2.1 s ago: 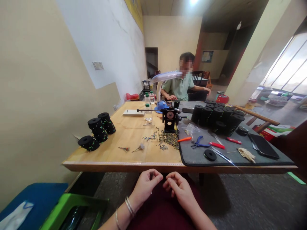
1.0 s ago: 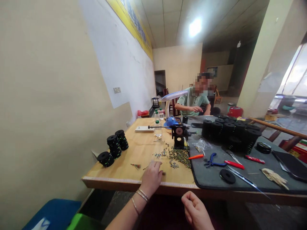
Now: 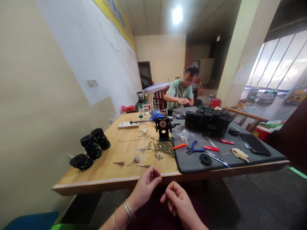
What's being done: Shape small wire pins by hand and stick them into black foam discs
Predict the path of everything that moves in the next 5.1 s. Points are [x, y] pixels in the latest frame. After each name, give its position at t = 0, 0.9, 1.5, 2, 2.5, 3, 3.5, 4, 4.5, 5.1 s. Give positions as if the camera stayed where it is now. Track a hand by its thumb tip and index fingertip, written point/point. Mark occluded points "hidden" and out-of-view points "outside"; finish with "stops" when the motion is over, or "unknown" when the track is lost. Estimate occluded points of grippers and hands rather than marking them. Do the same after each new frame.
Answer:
left hand: [161, 176]/[159, 177] [160, 190]/[156, 190] [159, 191]/[156, 189] [160, 190]/[156, 190] [158, 192]/[157, 191] [159, 192]/[159, 190] [155, 183]/[152, 188] [134, 179]/[132, 181] [151, 185]/[151, 192] [150, 177]/[151, 179]
right hand: [166, 188]/[169, 194] [158, 198]/[161, 202] [158, 199]/[161, 202] [158, 198]/[161, 202] [158, 193]/[162, 199] [159, 193]/[162, 199] [163, 196]/[161, 200] [176, 186]/[174, 190] [173, 188]/[170, 183] [160, 190]/[164, 198]

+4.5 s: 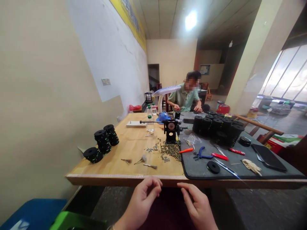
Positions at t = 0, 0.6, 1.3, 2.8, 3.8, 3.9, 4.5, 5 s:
small pin bundle with silver stem: [150, 166] [150, 166] [158, 193] [167, 206] [170, 203] [171, 203] [168, 207] [167, 207]
left hand: [161, 186]/[160, 192] [159, 178]/[159, 179] [163, 184]/[159, 184] [172, 194]/[168, 196] [171, 193]/[168, 190] [172, 194]/[169, 193] stops
right hand: [181, 192]/[177, 187] [168, 192]/[171, 200] [173, 186]/[173, 194] [171, 187]/[172, 191] [171, 190]/[173, 196] [171, 190]/[173, 196] [172, 197]/[173, 180] [169, 198]/[169, 183]

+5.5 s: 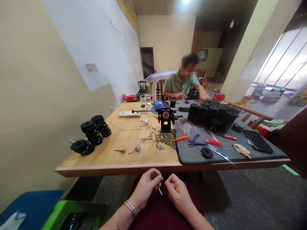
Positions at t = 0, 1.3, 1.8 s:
left hand: [164, 177]/[161, 177] [165, 178]/[162, 180] [166, 182]/[164, 183]

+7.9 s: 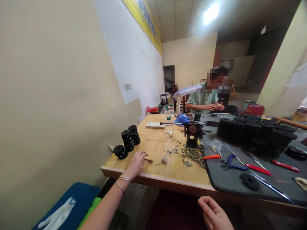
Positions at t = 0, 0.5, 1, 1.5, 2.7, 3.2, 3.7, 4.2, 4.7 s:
small reddish-brown pin bundle: [149, 160] [152, 162] [184, 196] [191, 197] [185, 195] stops
left hand: [142, 162]/[148, 156] [151, 164]/[151, 166] [188, 198]/[182, 199] [196, 203]/[188, 205] [193, 199]/[190, 201] stops
right hand: [200, 201]/[200, 204] [197, 201]/[197, 208] [193, 195]/[193, 202] [192, 196]/[193, 202] [198, 198]/[199, 207] stops

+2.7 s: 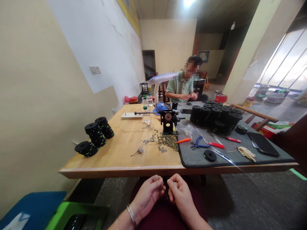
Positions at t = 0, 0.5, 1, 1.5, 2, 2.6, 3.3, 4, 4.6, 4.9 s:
small reddish-brown pin bundle: [156, 178] [156, 178] [156, 177] [156, 177] [156, 177] [161, 183] [160, 195] [159, 194] [150, 175] [142, 174]
left hand: [163, 180]/[161, 181] [163, 179]/[161, 181] [162, 179]/[160, 180] [163, 180]/[161, 181] [163, 179]/[161, 181] [167, 183]/[164, 186] [168, 186]/[165, 183] [166, 181]/[165, 182] [161, 172]/[159, 173] [154, 173]/[152, 174]
right hand: [167, 178]/[169, 185] [167, 178]/[169, 185] [168, 177]/[171, 184] [167, 178]/[170, 185] [168, 178]/[170, 185] [166, 177]/[166, 181] [170, 175]/[172, 181] [166, 178]/[166, 181] [164, 188]/[167, 191] [168, 182]/[170, 188]

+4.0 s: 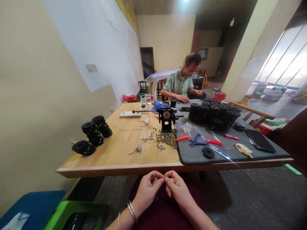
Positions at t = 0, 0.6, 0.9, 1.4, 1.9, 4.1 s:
small reddish-brown pin bundle: [157, 192] [148, 173] [140, 172] hidden hidden [136, 151]
left hand: [165, 178]/[164, 179] [159, 170]/[158, 171] [152, 171]/[151, 172] [162, 175]/[159, 179] [160, 175]/[158, 180] [180, 143]/[180, 144]
right hand: [164, 175]/[165, 179] [162, 185]/[165, 188] [166, 180]/[169, 185] [164, 180]/[167, 186] [170, 171]/[167, 166] [199, 178]/[194, 182]

